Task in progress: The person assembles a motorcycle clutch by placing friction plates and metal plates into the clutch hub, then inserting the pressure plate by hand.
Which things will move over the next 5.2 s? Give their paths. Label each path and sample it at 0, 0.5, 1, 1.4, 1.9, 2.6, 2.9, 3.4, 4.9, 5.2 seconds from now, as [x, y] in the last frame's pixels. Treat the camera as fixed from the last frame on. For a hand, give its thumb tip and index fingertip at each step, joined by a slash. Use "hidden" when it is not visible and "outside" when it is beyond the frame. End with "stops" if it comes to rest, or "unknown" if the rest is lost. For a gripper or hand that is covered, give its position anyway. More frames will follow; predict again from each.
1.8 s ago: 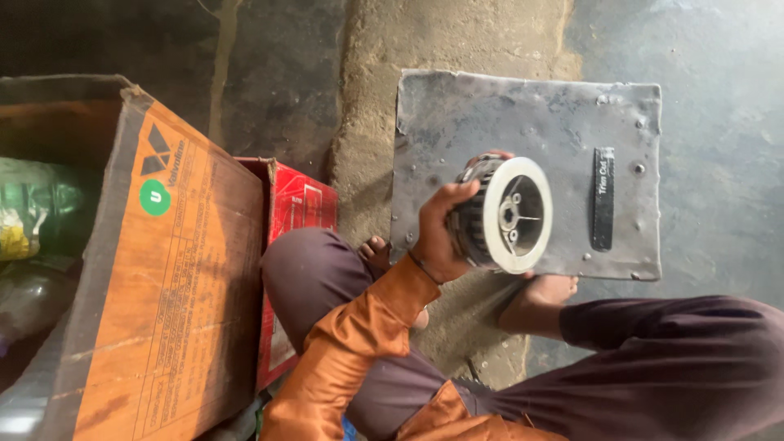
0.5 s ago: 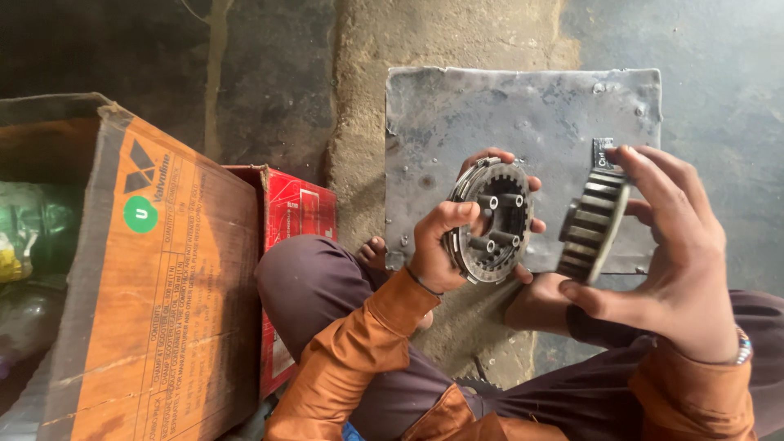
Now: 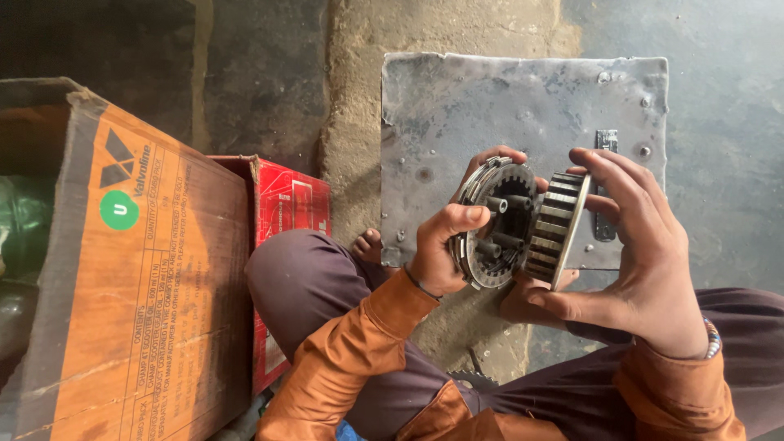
splined clutch hub: [555, 229] [619, 183] [645, 192] [590, 193] [570, 194] [535, 204] stops
pressure plate with four posts: [502, 223] [474, 203] [453, 186] [453, 191] [463, 190] [483, 205] [495, 221] [504, 223] [488, 209] [494, 220]
inner-toothed steel plate: [500, 224] [473, 204] [454, 188] [454, 191] [460, 192] [479, 207] [495, 220] [508, 223] [610, 178] [610, 178]
left hand: [478, 216]/[512, 162] [436, 196]/[473, 140] [409, 178]/[448, 124] [414, 180]/[446, 126] [420, 178]/[454, 125] [459, 182]/[481, 140] [480, 183]/[507, 150] [480, 193]/[511, 153] [463, 189]/[494, 138] [477, 197]/[504, 148]
right hand: [531, 293]/[586, 155] [577, 231]/[663, 123] [722, 185]/[603, 136] [618, 179]/[576, 156] [591, 165]/[610, 156] [525, 206]/[539, 151] [486, 294]/[494, 168] [497, 296]/[512, 169] [499, 307]/[517, 165] [480, 296]/[503, 150]

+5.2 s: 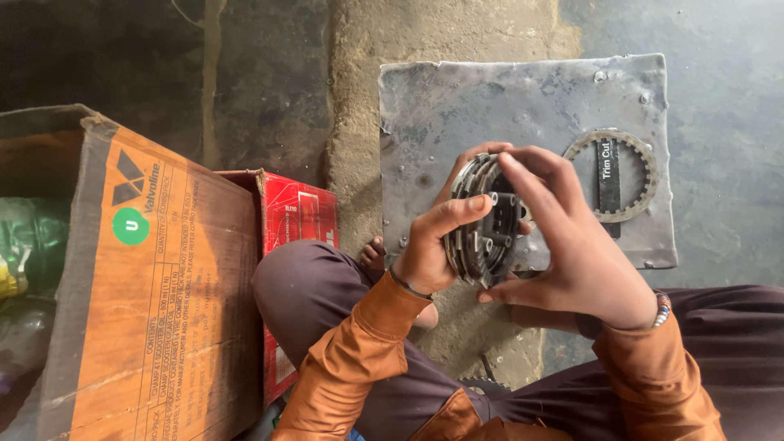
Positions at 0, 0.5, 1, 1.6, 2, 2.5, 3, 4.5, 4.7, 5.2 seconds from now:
pressure plate with four posts: [495, 224] [468, 205] [469, 198] [475, 210] [462, 225] [447, 191] [404, 168] [417, 174] [421, 177] [404, 168]
black friction plate: [496, 218] [674, 160] [598, 127] [540, 118] [540, 118] [540, 118] [540, 118] hidden hidden hidden
brown friction plate: hidden [462, 207] [459, 201] [469, 209] [489, 223] [621, 95] [550, 111] stops
left hand: [477, 201]/[503, 152] [436, 193]/[473, 133] [431, 186]/[468, 129] [449, 182]/[481, 141] [446, 171]/[496, 157] [418, 160]/[462, 116] [373, 139]/[403, 113] [390, 125]/[386, 135] [394, 129]/[386, 135] [488, 176]/[464, 128]
right hand: [483, 299]/[501, 155] [606, 207]/[706, 99] [555, 157]/[638, 85] [475, 306]/[486, 152] [482, 290]/[487, 157] [558, 148]/[654, 28] [523, 160]/[545, 48] [587, 150]/[615, 63] [608, 165]/[636, 89] [606, 179]/[628, 132]

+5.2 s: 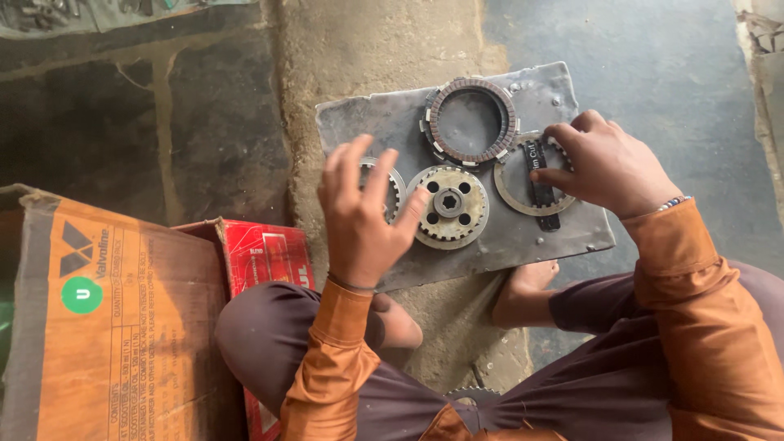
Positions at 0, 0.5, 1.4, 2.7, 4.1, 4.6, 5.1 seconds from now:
splined clutch hub: [448, 206] [448, 206] [448, 206] [420, 202] [424, 213] [443, 243] [442, 247]
inner-toothed steel plate: [537, 173] [538, 173] [539, 175] hidden [523, 195] [433, 259] [438, 259]
left hand: [422, 191]/[392, 151] [452, 227]/[440, 167] [395, 190]/[393, 153] [421, 255]/[402, 144] [383, 263]/[411, 150] [379, 295]/[431, 168] [382, 308]/[430, 176]
right hand: [537, 178]/[549, 133] [570, 162]/[557, 125] [436, 239]/[419, 172] [484, 221]/[454, 123] [510, 272]/[551, 107] [443, 328]/[455, 192] [444, 329]/[459, 195]

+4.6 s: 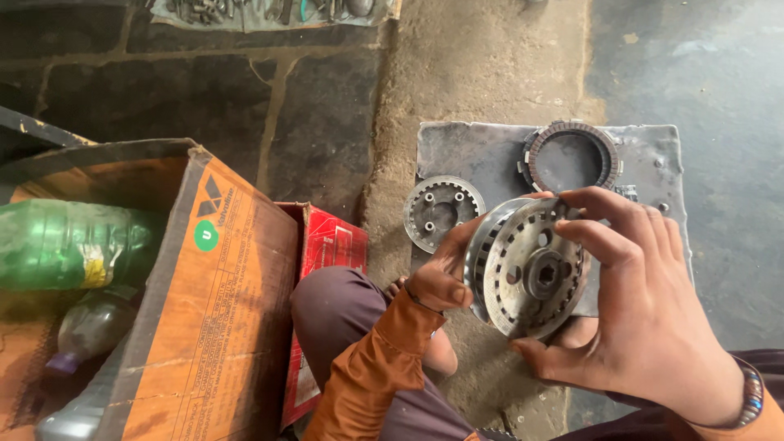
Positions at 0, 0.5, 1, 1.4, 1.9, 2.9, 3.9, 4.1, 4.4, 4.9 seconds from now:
splined clutch hub: [524, 267] [525, 269] [523, 268] [523, 266] [530, 251] [496, 221] [512, 247] stops
inner-toothed steel plate: [534, 269] [538, 271] [534, 268] [521, 263] [513, 248] [486, 217] [544, 234] stops
left hand: [470, 293]/[534, 193] [472, 305]/[532, 200] [470, 311]/[532, 193] [467, 318]/[531, 196] [504, 310]/[521, 186] [490, 252]/[490, 173] [539, 295]/[505, 184] [535, 290]/[504, 183] [533, 293]/[508, 188] [534, 292]/[504, 191]
right hand: [521, 341]/[569, 214] [521, 342]/[572, 217] [517, 341]/[567, 216] [505, 337]/[560, 210] [520, 326]/[545, 189] [617, 188]/[645, 128] [548, 266]/[515, 190] stops

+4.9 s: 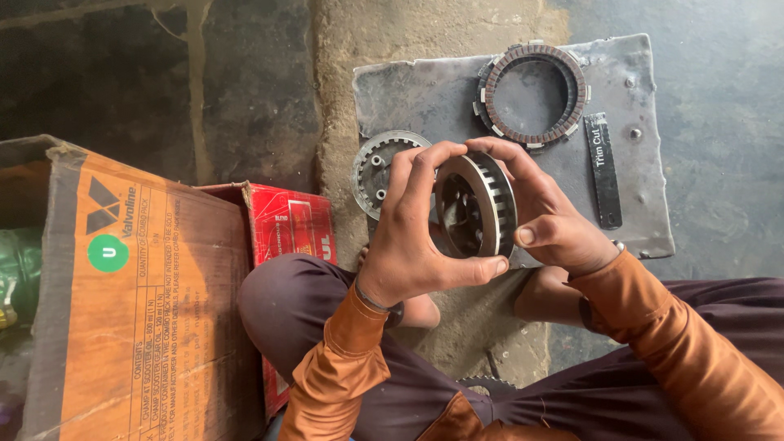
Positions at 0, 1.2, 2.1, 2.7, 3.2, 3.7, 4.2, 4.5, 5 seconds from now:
splined clutch hub: [469, 211] [423, 184] [434, 189] [436, 187] [436, 190] [426, 186] [427, 181] [433, 184] [438, 179]
inner-toothed steel plate: [503, 200] [487, 241] stops
brown friction plate: [534, 93] [534, 93] [474, 137] [421, 194] [416, 199] [412, 191] [415, 187] [419, 192] hidden
dark grey friction plate: hidden hidden [527, 106] [527, 106] [527, 106] [527, 106] [527, 106] [535, 107] [416, 199]
left hand: [499, 263]/[454, 149] [417, 210]/[391, 117] [416, 216]/[410, 122] [392, 227]/[397, 118] [374, 249]/[410, 109] [385, 232]/[398, 100] [395, 229]/[391, 98] [411, 238]/[401, 101] [410, 235]/[403, 109]
right hand: [507, 237]/[470, 144] [484, 235]/[493, 161] [499, 221]/[495, 193] [488, 269]/[462, 233] [491, 287]/[450, 259] [531, 186]/[524, 168] [531, 153]/[516, 142] [538, 150]/[534, 132] [489, 256]/[480, 230]

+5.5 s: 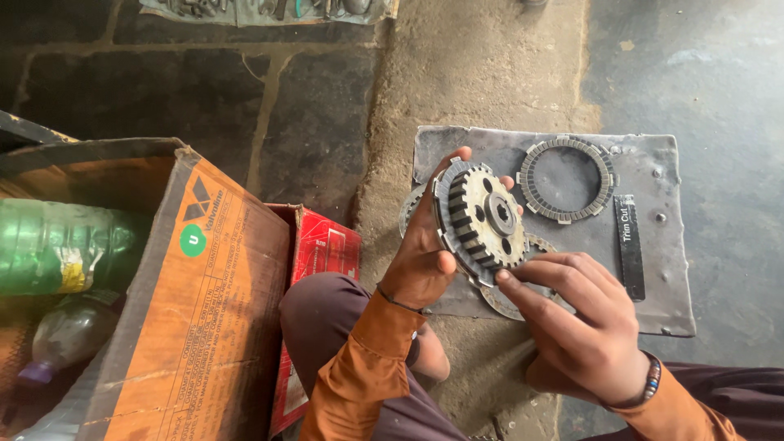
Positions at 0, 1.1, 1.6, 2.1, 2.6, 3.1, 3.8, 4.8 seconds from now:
splined clutch hub: [486, 218] [471, 213] [475, 215] [484, 222] [487, 222] [487, 228] [449, 210] [489, 231]
black friction plate: hidden hidden [567, 179] [567, 179] [567, 179] [567, 179] [565, 170] [600, 266]
dark grey friction plate: [477, 224] [472, 213] [463, 218] [456, 228] hidden hidden hidden hidden
light grey friction plate: [567, 179] [575, 169] [545, 201] [483, 229] [484, 226] [479, 231] [442, 215] [477, 234]
left hand: [446, 263]/[463, 151] [444, 252]/[450, 142] [464, 254]/[464, 144] [432, 276]/[462, 153] [440, 283]/[467, 153] [425, 282]/[466, 152] [416, 260]/[428, 142] [470, 271]/[480, 164]
right hand: [524, 306]/[500, 272] [568, 211]/[566, 202] [540, 284]/[536, 260] [521, 366]/[498, 276] [533, 362]/[506, 274] [520, 341]/[491, 286] [567, 222]/[562, 197] [536, 296]/[533, 275]

